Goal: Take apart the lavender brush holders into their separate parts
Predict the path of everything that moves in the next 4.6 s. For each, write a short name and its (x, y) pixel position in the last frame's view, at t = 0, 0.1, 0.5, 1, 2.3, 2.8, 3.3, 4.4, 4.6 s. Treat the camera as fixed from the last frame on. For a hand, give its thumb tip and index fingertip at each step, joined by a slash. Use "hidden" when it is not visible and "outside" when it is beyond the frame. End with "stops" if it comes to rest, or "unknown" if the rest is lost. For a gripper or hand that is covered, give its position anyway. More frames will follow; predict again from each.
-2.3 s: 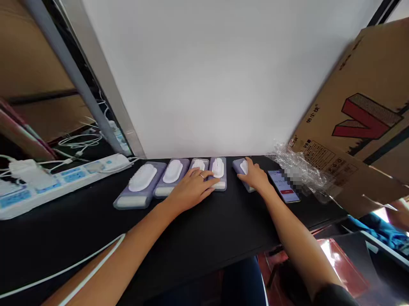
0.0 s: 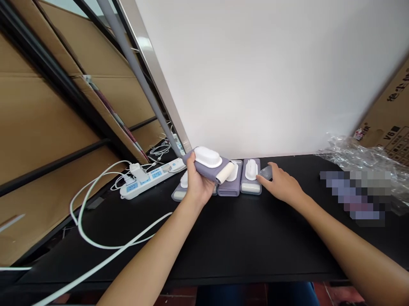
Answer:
lavender perforated holder body: (206, 167) (210, 167) (222, 173) stops
clear plastic roller cap: (265, 173) (269, 174) hidden hidden hidden (268, 186) (268, 185) hidden hidden
small white roller: (225, 173) (229, 174) (241, 181) (243, 188) (243, 188) (291, 165) (306, 173) stops
white oval brush: (208, 156) (212, 158) (225, 162) (230, 167) (219, 162) (221, 164) (222, 164) stops
left hand: (194, 151)/(208, 152) (196, 152)/(210, 152) (210, 155)/(222, 156) (215, 158)/(226, 160) (205, 159)/(220, 158) (208, 160)/(219, 157) (210, 159)/(219, 157) stops
right hand: (259, 175)/(269, 165) (262, 177)/(271, 166) (246, 188)/(244, 163) (242, 198)/(239, 168) (240, 197)/(237, 183) (286, 165)/(292, 167) (267, 192)/(270, 178) (279, 173)/(280, 165) unknown

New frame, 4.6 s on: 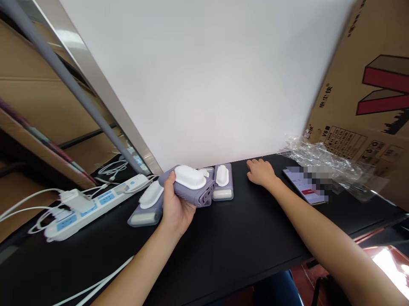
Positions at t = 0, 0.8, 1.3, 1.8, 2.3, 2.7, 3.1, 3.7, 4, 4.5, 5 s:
lavender perforated holder body: (189, 186) (191, 189) (200, 196) (205, 178) (222, 193) (221, 185) (218, 174) (209, 176) (206, 180) stops
lavender end cap: hidden hidden hidden (197, 155) (229, 166) (236, 167) (239, 169) (231, 176) (226, 188) (225, 189) (226, 192)
white oval brush: (190, 177) (193, 178) (201, 186) (208, 178) (222, 196) (221, 185) (219, 172) (207, 174) (203, 178) stops
left hand: (175, 174)/(186, 168) (176, 173)/(189, 169) (180, 174)/(202, 172) (195, 177)/(219, 177) (211, 182)/(229, 188) (205, 179)/(204, 172) (197, 177)/(192, 166) (188, 174)/(186, 166) (181, 173)/(184, 170) stops

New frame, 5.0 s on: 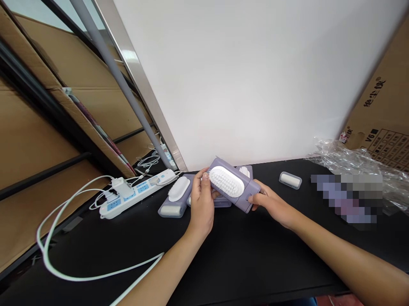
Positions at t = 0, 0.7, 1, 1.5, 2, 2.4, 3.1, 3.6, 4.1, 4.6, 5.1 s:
lavender perforated holder body: (229, 183) (227, 182) (225, 181) (200, 168) (198, 171) (209, 176) (214, 177) stops
lavender end cap: (249, 196) (247, 197) (247, 194) (248, 188) (266, 172) (264, 172) (254, 184) (252, 181) (290, 149) (286, 154) (254, 195)
metal coil spring: hidden hidden hidden (230, 178) (243, 160) (242, 164) (224, 184) (221, 181) (270, 136) (265, 140) (214, 199)
small lavender slotted plate: hidden hidden hidden hidden (230, 154) (228, 162) hidden hidden hidden (304, 197) (304, 197)
white oval brush: (226, 180) (224, 181) (222, 179) (196, 166) (195, 166) (208, 169) (213, 168) stops
left hand: (205, 173)/(210, 170) (204, 172)/(209, 172) (203, 172)/(207, 173) (179, 164)/(183, 167) (182, 161)/(184, 168) (196, 165)/(196, 174) (213, 192)/(212, 163) (196, 170)/(201, 162) (264, 221)/(270, 214) (258, 196)/(263, 198) (240, 189)/(244, 189)
right hand: (248, 199)/(246, 194) (245, 201)/(244, 195) (244, 197)/(242, 191) (247, 189)/(246, 189) (267, 168)/(264, 174) (263, 169)/(263, 176) (256, 179)/(252, 189) (260, 188)/(246, 175) (285, 157)/(291, 145) (282, 158)/(283, 150) (253, 203)/(250, 194)

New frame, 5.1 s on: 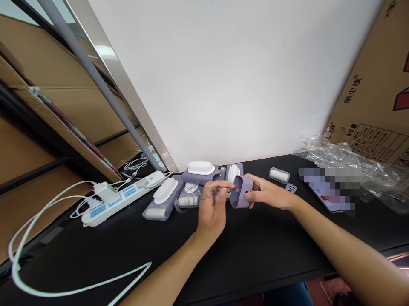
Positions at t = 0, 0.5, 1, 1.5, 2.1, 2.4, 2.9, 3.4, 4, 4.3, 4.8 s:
lavender perforated holder body: (202, 175) (202, 175) (202, 175) (202, 175) (204, 175) (205, 175) (228, 196) (237, 190) (234, 193) (223, 201) (234, 211)
lavender end cap: (242, 191) (268, 156) (277, 150) (263, 173) (261, 183) (263, 181) (266, 184) stops
metal coil spring: (198, 197) (268, 199) (268, 178) stops
white oval brush: (201, 167) (201, 167) (201, 167) (201, 167) (203, 167) (205, 168) (236, 185) (241, 175) (243, 180) (237, 190) (245, 195)
left hand: (227, 187)/(232, 186) (256, 210)/(256, 207) (257, 192)/(258, 183) (206, 178)/(210, 172) (209, 176)/(199, 166) (214, 181)/(201, 164) (235, 210)/(239, 192) (244, 217)/(230, 173) (235, 217)/(223, 170) (224, 201)/(206, 163) (241, 235)/(219, 184)
right hand: (241, 200)/(239, 191) (268, 154)/(266, 159) (279, 147)/(273, 153) (264, 174)/(261, 166) (260, 185)/(258, 179) (258, 179)/(257, 172) (233, 202)/(232, 174) (246, 176)/(225, 200) (240, 188)/(230, 176) (236, 213)/(230, 170) (243, 199)/(227, 180)

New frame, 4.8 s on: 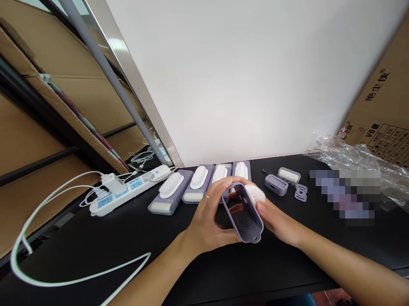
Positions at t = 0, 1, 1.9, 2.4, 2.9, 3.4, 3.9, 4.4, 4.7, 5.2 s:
lavender perforated holder body: (243, 212) (254, 218) (225, 197) (230, 202) (218, 192) (221, 189) (226, 190) (232, 189) (242, 186) (257, 148)
white oval brush: (256, 196) (260, 193) (241, 197) (246, 202) (252, 182) (288, 152) (290, 164) stops
left hand: (249, 237)/(229, 182) (259, 238)/(241, 189) (227, 189)/(221, 164) (233, 190)/(229, 166) (211, 173)/(227, 174) (210, 171)/(230, 172) (213, 172)/(230, 173) (225, 176)/(225, 173) (239, 189)/(225, 175) (250, 213)/(247, 192)
right hand: (255, 200)/(235, 178) (258, 194)/(242, 189) (235, 217)/(231, 198) (238, 222)/(232, 199) (251, 189)/(240, 184) (286, 158)/(289, 155) (292, 165)/(294, 164) (247, 190)/(242, 170) (244, 207)/(244, 170) (259, 151)/(264, 146)

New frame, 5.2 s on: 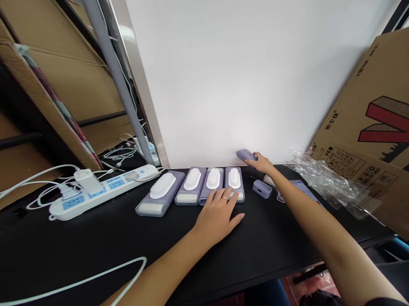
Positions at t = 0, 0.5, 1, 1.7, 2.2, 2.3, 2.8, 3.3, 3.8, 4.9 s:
lavender perforated holder body: (247, 156) (249, 167) (253, 168) stops
lavender holder with white brush: (235, 183) (235, 183) (239, 190) (241, 174) (218, 178) (218, 179) (200, 174) (195, 172) (198, 173) (219, 179)
clear plastic roller cap: (239, 197) (239, 197) (242, 208) (240, 199) (239, 190) (240, 191) (233, 194) (245, 173) hidden (251, 178)
left hand: (241, 213)/(239, 194) (245, 217)/(245, 204) (227, 192)/(234, 193) (227, 179)/(226, 171) (198, 170)/(210, 168) (199, 171)/(212, 171) (179, 163)/(194, 163) (177, 161)/(189, 159) (178, 160)/(193, 160) (202, 169)/(208, 167)
right hand: (249, 159)/(253, 155) (250, 167)/(252, 160) (230, 198)/(232, 173) (230, 194)/(237, 161) (219, 209)/(224, 172) (217, 212)/(225, 173) (215, 210)/(222, 182) (240, 182)/(238, 167) (242, 184)/(235, 173) (220, 214)/(220, 177)

